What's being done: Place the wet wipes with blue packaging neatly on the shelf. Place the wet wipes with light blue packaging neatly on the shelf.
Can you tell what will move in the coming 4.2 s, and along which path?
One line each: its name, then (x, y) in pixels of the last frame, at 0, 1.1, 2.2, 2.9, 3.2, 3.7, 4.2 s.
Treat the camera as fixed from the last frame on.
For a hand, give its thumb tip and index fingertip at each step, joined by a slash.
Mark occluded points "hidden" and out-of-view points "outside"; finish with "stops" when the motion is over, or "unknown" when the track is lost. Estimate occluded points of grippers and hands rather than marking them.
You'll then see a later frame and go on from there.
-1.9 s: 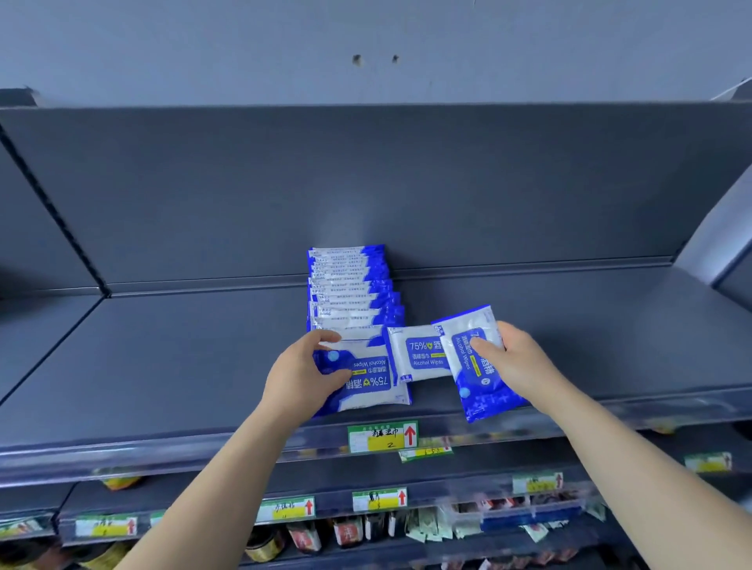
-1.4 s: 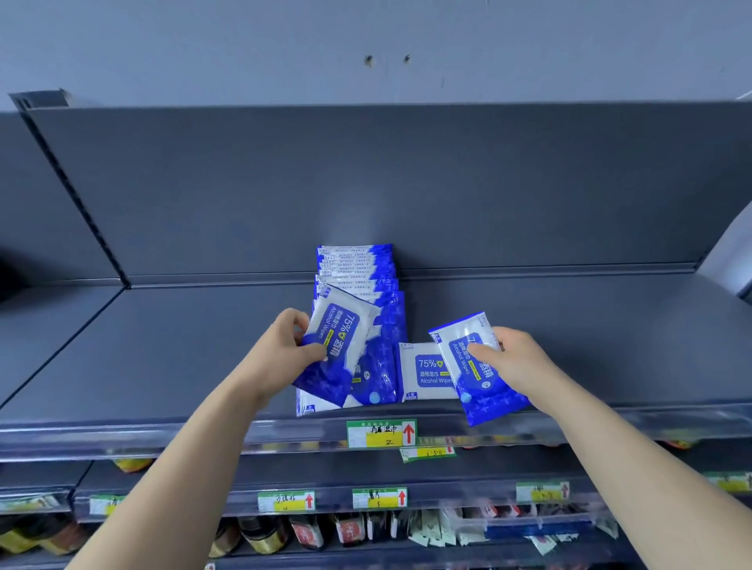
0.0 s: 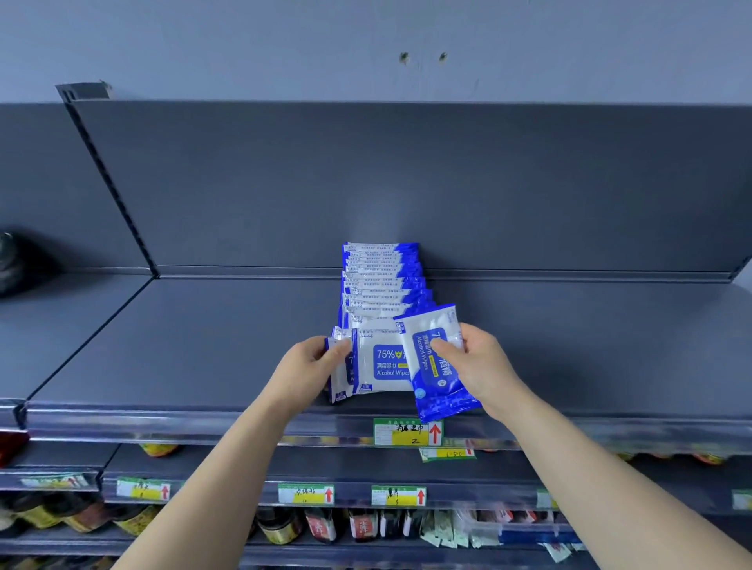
bunch of blue alcohol wipe packs: (374, 362) (363, 357) (376, 346) (376, 346) (376, 346) hidden hidden
blue alcohol wipe pack: (435, 362) (392, 381) (377, 380) (377, 380) (377, 380) hidden hidden
left hand: (353, 346)/(347, 357) (362, 387)/(346, 349) (353, 278)/(342, 283) (418, 310)/(416, 314) (614, 553)/(584, 549) unknown
right hand: (433, 338)/(430, 336) (411, 395)/(428, 317) (408, 285)/(435, 270) (488, 313)/(494, 294) outside unknown

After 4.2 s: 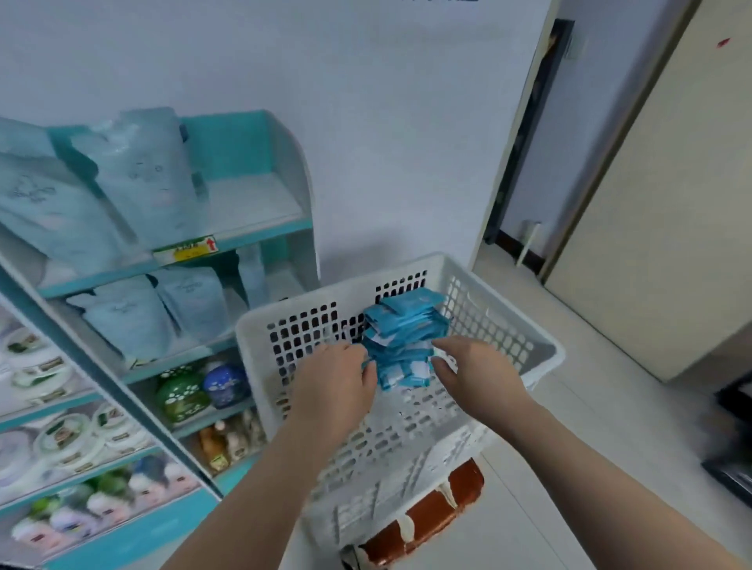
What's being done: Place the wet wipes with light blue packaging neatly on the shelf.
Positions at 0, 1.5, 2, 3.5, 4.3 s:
light blue wet wipe packs: hidden (396, 308) (402, 310) (149, 399) hidden
bunch of light blue wet wipe packs: hidden (410, 292) (432, 289) (229, 333) hidden
left hand: (371, 353)/(364, 366) (366, 303)/(372, 303) (397, 316)/(390, 309) (121, 436)/(122, 420) unknown
right hand: (434, 353)/(430, 346) (416, 290)/(405, 281) (442, 292)/(440, 278) (237, 334)/(236, 315) unknown

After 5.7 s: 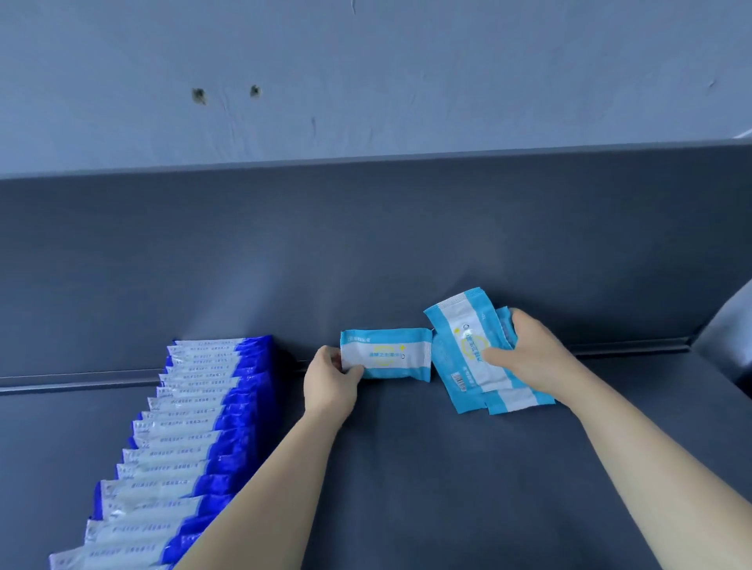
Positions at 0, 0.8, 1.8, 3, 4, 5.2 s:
light blue wet wipe packs: (385, 354) (369, 359) stops
bunch of light blue wet wipe packs: (479, 353) (465, 363) (470, 386) (451, 392) (393, 369) (382, 385)
left hand: (358, 368)/(349, 364) (386, 340)/(414, 373) (380, 389)/(370, 360) (378, 367)/(359, 384) (356, 381)/(345, 387) (368, 399)/(371, 385)
right hand: (487, 351)/(488, 336) (478, 373)/(464, 338) (466, 387)/(461, 362) (433, 380)/(442, 373) (406, 413)/(406, 375) (411, 388)/(387, 376)

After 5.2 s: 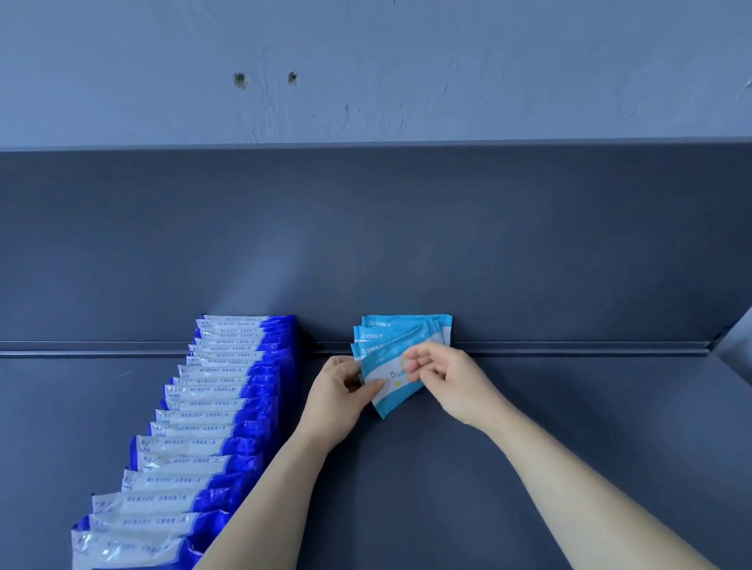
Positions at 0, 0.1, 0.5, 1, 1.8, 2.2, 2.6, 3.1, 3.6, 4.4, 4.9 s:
left hand: (385, 380)/(388, 366) (378, 377)/(381, 367) (371, 369)/(379, 360) (383, 372)/(375, 372) (384, 380)/(375, 359) (393, 378)/(373, 356) (396, 367)/(373, 337) (391, 368)/(350, 336) (474, 477)/(474, 448) unknown
right hand: (426, 372)/(404, 359) (433, 365)/(426, 344) (428, 377)/(440, 368) (417, 377)/(409, 347) (439, 353)/(444, 349) (429, 381)/(437, 377) (429, 364)/(456, 342) (435, 368)/(454, 346) (557, 494)/(586, 451) unknown

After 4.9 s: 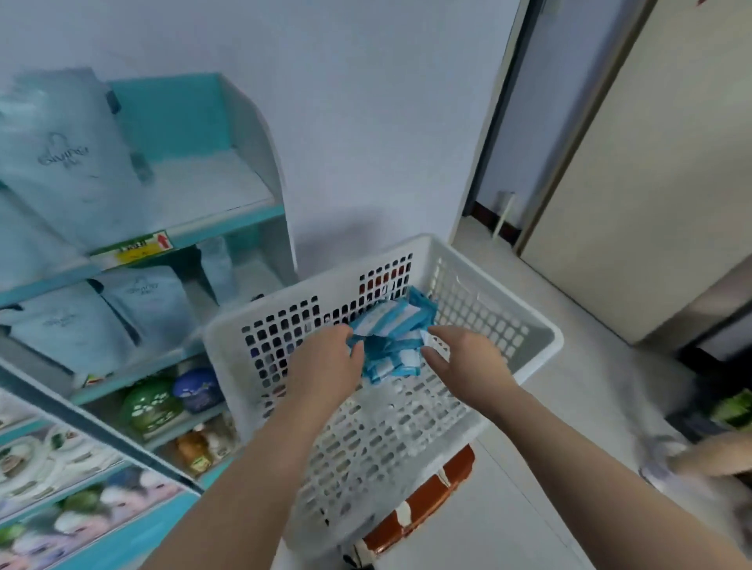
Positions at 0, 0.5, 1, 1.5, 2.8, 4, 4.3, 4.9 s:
pair of light blue wet wipe packs: hidden (384, 316) (379, 321) (344, 351) outside hidden hidden hidden
pair of light blue wet wipe packs: hidden hidden (410, 310) (389, 323) outside hidden hidden hidden
left hand: (359, 335)/(353, 346) (384, 319)/(367, 316) (381, 322)/(369, 323) (347, 356)/(337, 353) outside unknown
right hand: (421, 343)/(425, 323) (416, 302)/(420, 295) (414, 305)/(412, 303) (396, 323)/(385, 306) outside unknown

